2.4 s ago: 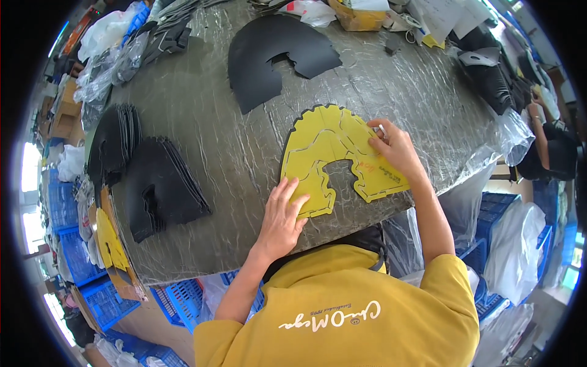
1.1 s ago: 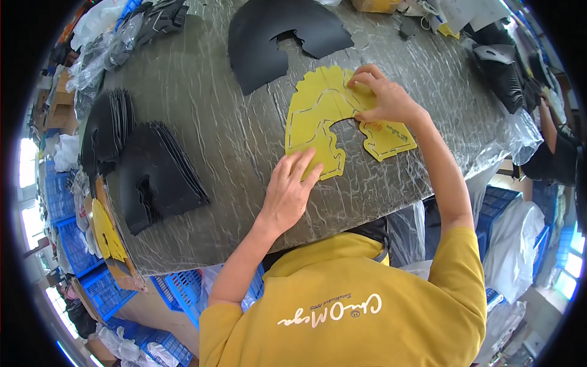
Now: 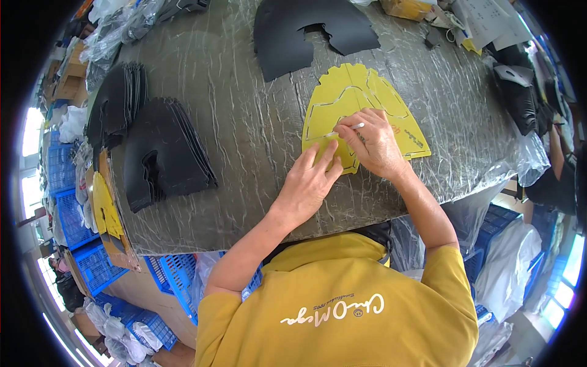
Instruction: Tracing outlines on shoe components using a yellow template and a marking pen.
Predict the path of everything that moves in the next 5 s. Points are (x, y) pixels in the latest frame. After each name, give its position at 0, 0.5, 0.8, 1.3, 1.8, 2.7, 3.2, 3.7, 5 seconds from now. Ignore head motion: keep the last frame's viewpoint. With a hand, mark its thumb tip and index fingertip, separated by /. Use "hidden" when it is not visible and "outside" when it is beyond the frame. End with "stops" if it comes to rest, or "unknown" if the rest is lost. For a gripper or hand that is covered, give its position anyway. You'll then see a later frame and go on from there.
white marking pen: (345, 130) (360, 113) (364, 111) (369, 113) (365, 122) (371, 135) (371, 143) (371, 156) (375, 169)
right hand: (340, 129)/(341, 128) (356, 109)/(354, 111) (358, 105)/(357, 108) (363, 109)/(363, 110) (358, 118)/(358, 120) (364, 130)/(365, 131) (365, 137)/(366, 138) (366, 152)/(369, 153) (370, 165)/(371, 166)

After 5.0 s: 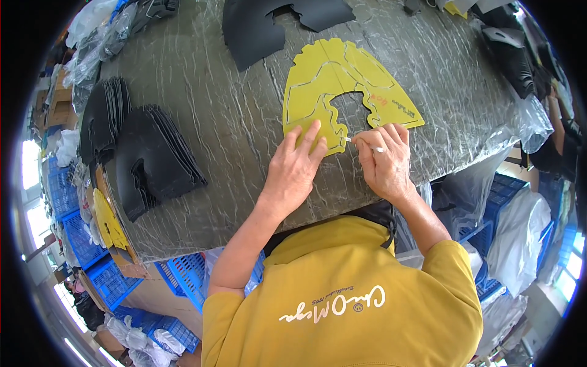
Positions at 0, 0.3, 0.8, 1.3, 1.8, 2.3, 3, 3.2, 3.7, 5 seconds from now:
yellow shoe template: (339, 75) (339, 76) (338, 75) (338, 75) (337, 75) (338, 75) (339, 76) (340, 76) (336, 91) (329, 93)
white marking pen: (364, 145) (364, 147) (333, 150) (343, 146) (358, 142) (360, 142) (392, 84) (393, 86) (394, 107) (296, 118)
left hand: (305, 160)/(319, 138) (306, 158)/(319, 138) (291, 147)/(317, 132) (293, 147)/(317, 132) (292, 148)/(319, 132) (297, 151)/(320, 134) (334, 118)/(332, 111) (331, 119)/(332, 108) (328, 137)/(328, 123) (343, 142)/(354, 122)
right hand: (358, 141)/(359, 142) (359, 143)/(361, 145) (323, 152)/(325, 150) (335, 145)/(337, 145) (353, 138)/(351, 140) (356, 138)/(356, 140) (385, 98)/(393, 79) (383, 99)/(392, 81) (381, 121)/(393, 102) (291, 119)/(293, 121)

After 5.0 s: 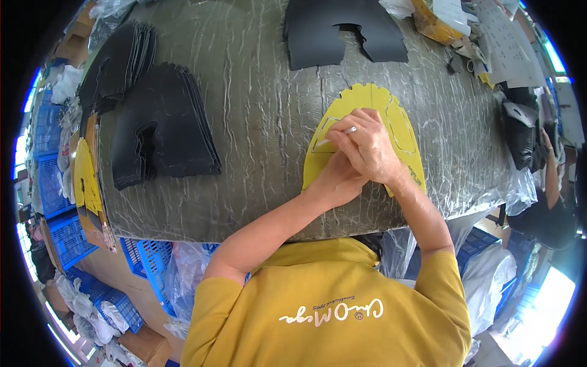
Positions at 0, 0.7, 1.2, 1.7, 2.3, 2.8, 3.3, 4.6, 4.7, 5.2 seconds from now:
white marking pen: (337, 137) (355, 118) (361, 120) (382, 117) (392, 110) (399, 122) (405, 137) (410, 160) stops
right hand: (332, 136)/(332, 138) (349, 114)/(349, 115) (359, 117)/(358, 118) (378, 110)/(376, 113) (385, 105)/(386, 108) (395, 116)/(398, 120) (402, 128)/(402, 130) (410, 152)/(409, 154) stops

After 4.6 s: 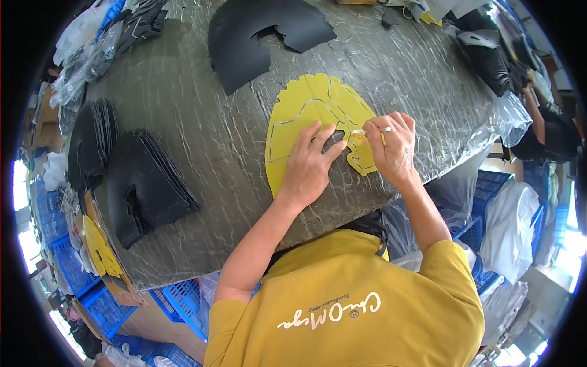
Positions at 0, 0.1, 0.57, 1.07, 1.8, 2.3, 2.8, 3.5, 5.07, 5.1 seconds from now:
white marking pen: (371, 131) (372, 131) (371, 133) (371, 143) (377, 150) (378, 158) (373, 159) (380, 167) (410, 160) (410, 160)
right hand: (367, 124)/(367, 126) (367, 125)/(368, 127) (368, 128)/(369, 129) (366, 138)/(367, 140) (374, 142)/(373, 145) (376, 150)/(376, 154) (370, 150)/(369, 154) (375, 160)/(375, 163) (407, 152)/(406, 156) (407, 152)/(405, 157)

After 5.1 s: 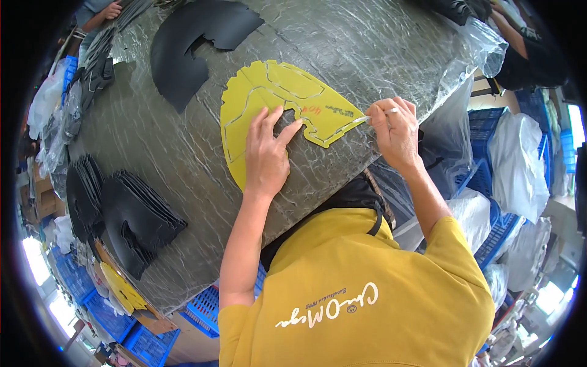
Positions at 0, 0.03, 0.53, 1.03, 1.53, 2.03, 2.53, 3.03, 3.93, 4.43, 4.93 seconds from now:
white marking pen: (375, 116) (375, 116) (368, 79) (288, 55) (285, 66) (294, 72) (303, 78) (321, 89) (344, 77) (311, 59) (316, 64)
left hand: (276, 141)/(298, 122) (276, 141)/(298, 121) (279, 140)/(297, 120) (288, 141)/(303, 123) (289, 142)/(304, 124) (289, 140)/(303, 122) (290, 141)/(302, 122) (286, 139)/(300, 122) stops
right hand: (369, 107)/(369, 113) (368, 108)/(369, 113) (363, 74)/(361, 76) (284, 52)/(283, 52) (283, 66)/(281, 65) (293, 71)/(293, 72) (301, 79)/(301, 79) (318, 87)/(318, 87) (343, 75)/(340, 76) (310, 60)/(306, 59) (316, 62)/(312, 63)

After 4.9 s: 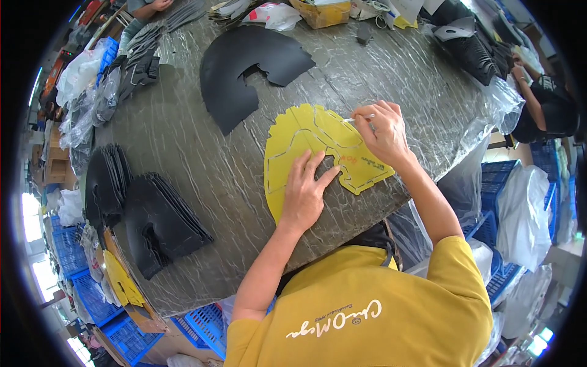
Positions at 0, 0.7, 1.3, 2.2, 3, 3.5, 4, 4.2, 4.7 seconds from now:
yellow shoe template: (316, 139) (305, 141) (314, 119) (430, 33) (359, 50) (338, 74) (362, 55) (368, 54) (328, 128)
white marking pen: (359, 117) hidden hidden (420, 87) (412, 86) (407, 93) (415, 95) (416, 94) (375, 100)
black shoe upper piece: hidden hidden hidden (306, 138) (132, 211) (139, 213) stops
black shoe upper piece: (247, 49) (247, 49) (247, 49) (247, 49) (247, 49) (247, 49) (237, 53) (245, 61) (278, 134)
left hand: (318, 182)/(335, 168) (338, 170)/(347, 160) (341, 154)/(341, 149) (276, 171)/(255, 161) (121, 227)/(112, 213) (129, 234)/(122, 222) (242, 109)/(229, 91) (250, 126)/(242, 105) (290, 221)/(289, 201)
right hand: (359, 116)/(355, 116) (389, 107)/(386, 103) (357, 103)/(358, 101) (416, 85)/(403, 68) (402, 83)/(390, 74) (396, 94)/(383, 85) (405, 90)/(397, 84) (406, 88)/(400, 83) (365, 113)/(358, 107)

